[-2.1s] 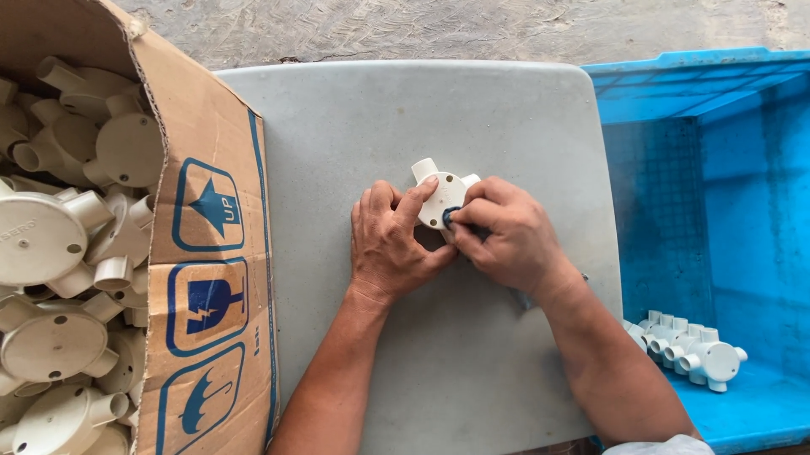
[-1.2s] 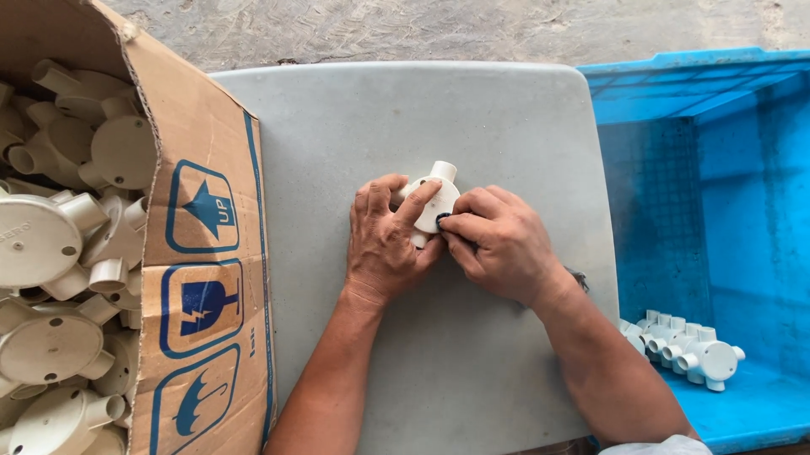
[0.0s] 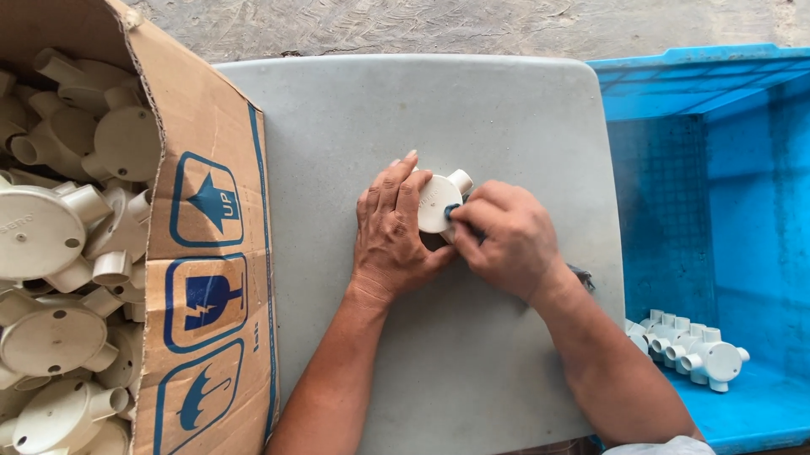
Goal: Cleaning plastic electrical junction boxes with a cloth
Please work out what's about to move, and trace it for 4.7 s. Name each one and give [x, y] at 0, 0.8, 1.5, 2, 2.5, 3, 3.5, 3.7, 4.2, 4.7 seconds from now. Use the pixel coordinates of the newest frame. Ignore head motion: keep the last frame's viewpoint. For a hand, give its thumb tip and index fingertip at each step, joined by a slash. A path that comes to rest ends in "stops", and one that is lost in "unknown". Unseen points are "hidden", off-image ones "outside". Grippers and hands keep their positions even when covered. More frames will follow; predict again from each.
white round four-way plastic junction box: [435, 202] [442, 199] [442, 198] [439, 193] [438, 192] [435, 190] [435, 190] [435, 189] stops
dark blue cloth: [452, 212] [458, 212] [462, 209] [469, 229] [473, 223] [470, 237] [480, 245] [467, 239] [469, 236] [473, 247]
left hand: [459, 243]/[431, 177] [444, 250]/[446, 179] [450, 245]/[446, 180] [453, 241]/[440, 173] [458, 237]/[437, 173] [454, 235]/[431, 169] [453, 235]/[433, 169] [453, 234]/[433, 167] [454, 231]/[431, 166] [456, 233]/[422, 159]
right hand: [450, 220]/[455, 218] [444, 230]/[449, 230] [443, 225]/[448, 228] [459, 206]/[464, 211] [467, 197]/[467, 205] [463, 214]/[460, 218] [465, 233]/[465, 231] [451, 231]/[450, 224] [453, 224]/[454, 218] [465, 236]/[467, 236]

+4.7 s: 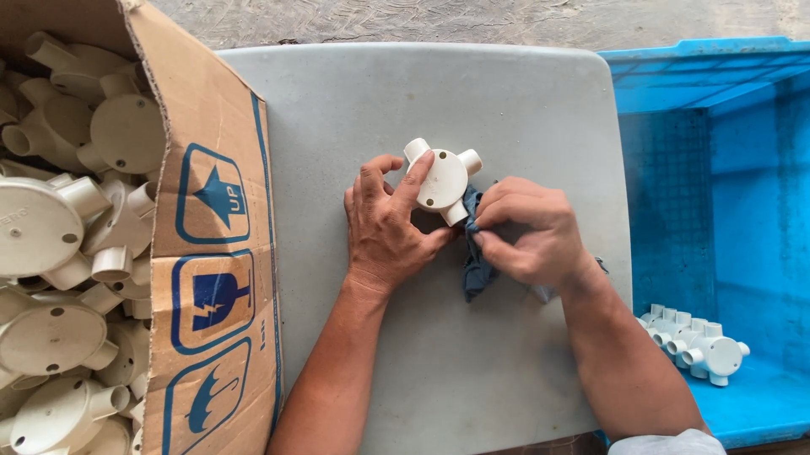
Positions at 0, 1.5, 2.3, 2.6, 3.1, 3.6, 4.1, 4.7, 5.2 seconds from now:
dark blue cloth: [482, 243] [487, 244] [460, 246] [462, 244] [472, 231] [471, 234] [474, 241] [465, 235] [456, 238]
left hand: [463, 228]/[430, 152] [456, 229]/[452, 169] [443, 224]/[449, 171] [444, 232]/[449, 172] [455, 231]/[444, 168] [453, 223]/[435, 162] [455, 222]/[435, 161] [448, 229]/[445, 165] [440, 229]/[449, 166]
right hand: [475, 232]/[477, 232] [481, 224]/[474, 212] [447, 229]/[465, 237] [460, 222]/[467, 222] [487, 202]/[485, 197] [474, 225]/[470, 220] [482, 228]/[477, 228] [471, 215]/[462, 209] [444, 224]/[445, 217]

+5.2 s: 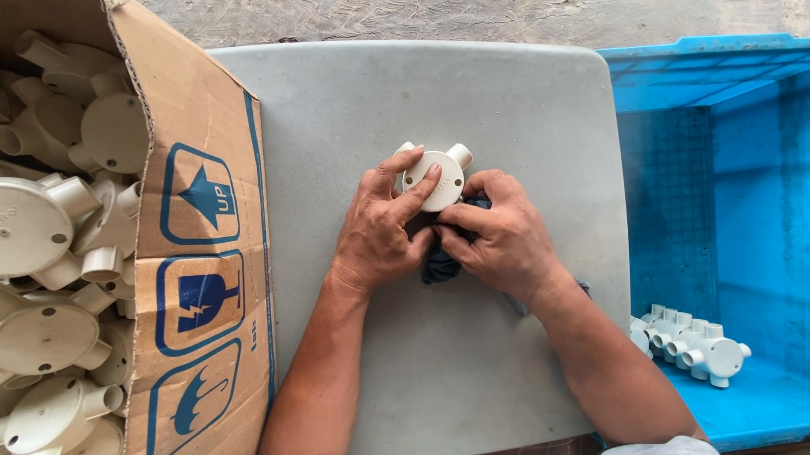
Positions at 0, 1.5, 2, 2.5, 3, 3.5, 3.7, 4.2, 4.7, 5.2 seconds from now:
dark blue cloth: [452, 238] [460, 222] [456, 222] [461, 232] [462, 232] [461, 240] [465, 228] [487, 217] [487, 203] [480, 218]
left hand: [436, 229]/[444, 165] [446, 227]/[425, 156] [446, 227]/[426, 154] [443, 235]/[428, 156] [448, 231]/[424, 153] [431, 229]/[436, 166] [436, 221]/[436, 179] [446, 222]/[436, 177] [435, 232]/[440, 169] [449, 224]/[424, 180]
right hand: [439, 223]/[440, 217] [451, 233]/[457, 236] [456, 219]/[456, 205] [457, 212]/[461, 210] [455, 213]/[456, 209] [442, 229]/[442, 221] [445, 218]/[456, 201] [482, 203]/[491, 199] [483, 189]/[484, 182] [457, 220]/[459, 195]

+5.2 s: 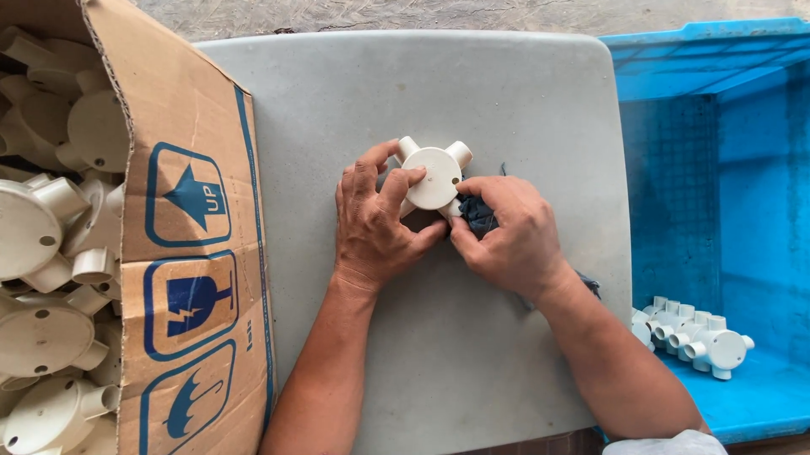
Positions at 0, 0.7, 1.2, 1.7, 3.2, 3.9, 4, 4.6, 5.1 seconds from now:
dark blue cloth: [477, 214] [474, 227] [469, 225] [464, 220] [455, 185] [461, 181] [456, 181] [458, 180] [469, 172]
left hand: [446, 220]/[420, 176] [445, 227]/[426, 173] [446, 219]/[422, 159] [441, 216]/[421, 151] [415, 181]/[422, 150] [446, 232]/[432, 149] [444, 234]/[433, 150] [457, 231]/[430, 153] [448, 252]/[443, 149]
right hand: [454, 217]/[456, 191] [464, 225]/[467, 220] [456, 217]/[453, 209] [452, 222]/[446, 204] [439, 215]/[433, 183] [452, 205]/[439, 178] [451, 215]/[434, 189] [454, 213]/[442, 187] [472, 194]/[457, 170]

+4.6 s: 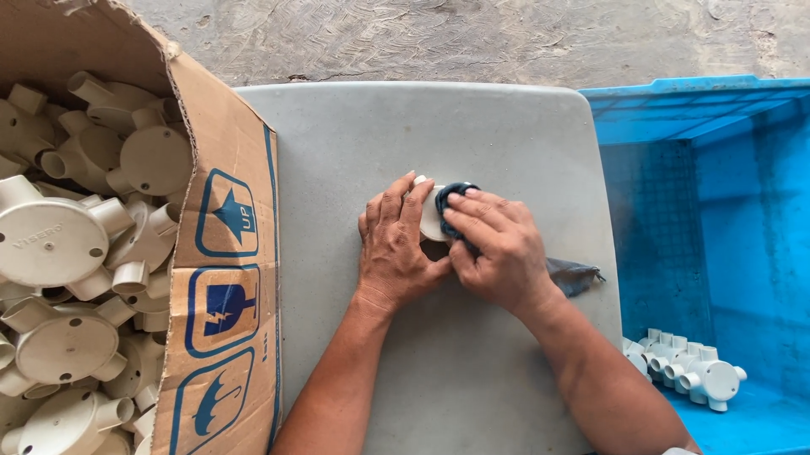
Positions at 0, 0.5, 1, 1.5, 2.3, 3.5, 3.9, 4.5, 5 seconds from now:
dark blue cloth: [457, 209] [467, 202] [458, 214] [455, 208] [456, 205] [444, 223] [469, 201] [449, 221] [465, 200]
left hand: [456, 255]/[432, 186] [448, 274]/[444, 182] [447, 252]/[436, 180] [445, 254]/[430, 182] [442, 243]/[427, 180] [435, 251]/[433, 177] [453, 270]/[436, 191] [445, 244]/[429, 188] [441, 272]/[441, 181]
right hand: [454, 238]/[443, 215] [469, 221]/[456, 200] [446, 254]/[434, 242] [452, 239]/[445, 209] [447, 243]/[439, 215] [435, 256]/[427, 242] [462, 217]/[458, 202] [436, 253]/[432, 237] [463, 212]/[464, 201]

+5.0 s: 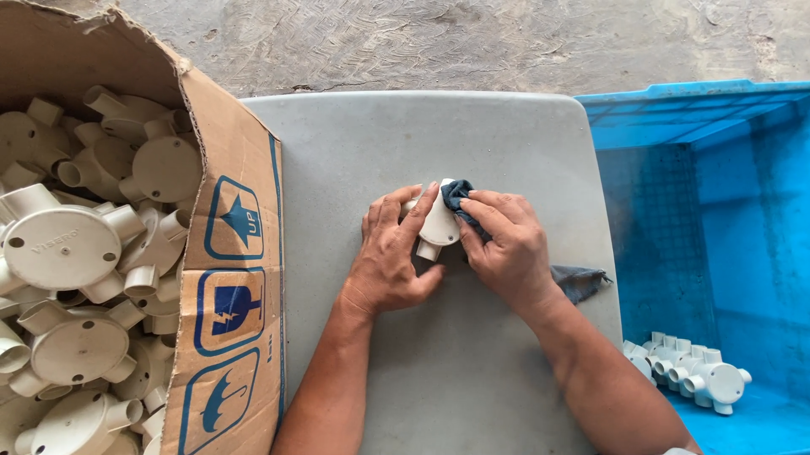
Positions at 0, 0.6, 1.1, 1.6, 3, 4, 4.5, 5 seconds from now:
dark blue cloth: [462, 203] [451, 210] [444, 218] [452, 214] [458, 213] [453, 220] [458, 218] [463, 216]
left hand: [440, 274]/[439, 186] [449, 261]/[431, 188] [437, 257]/[429, 188] [439, 259]/[430, 191] [442, 263]/[431, 189] [447, 255]/[427, 203] [455, 269]/[440, 192] [455, 260]/[430, 189]
right hand: [460, 215]/[461, 205] [437, 244]/[431, 228] [436, 253]/[428, 232] [439, 248]/[434, 228] [450, 222]/[455, 192] [450, 232]/[450, 211] [456, 227]/[457, 211] [464, 227]/[462, 210]

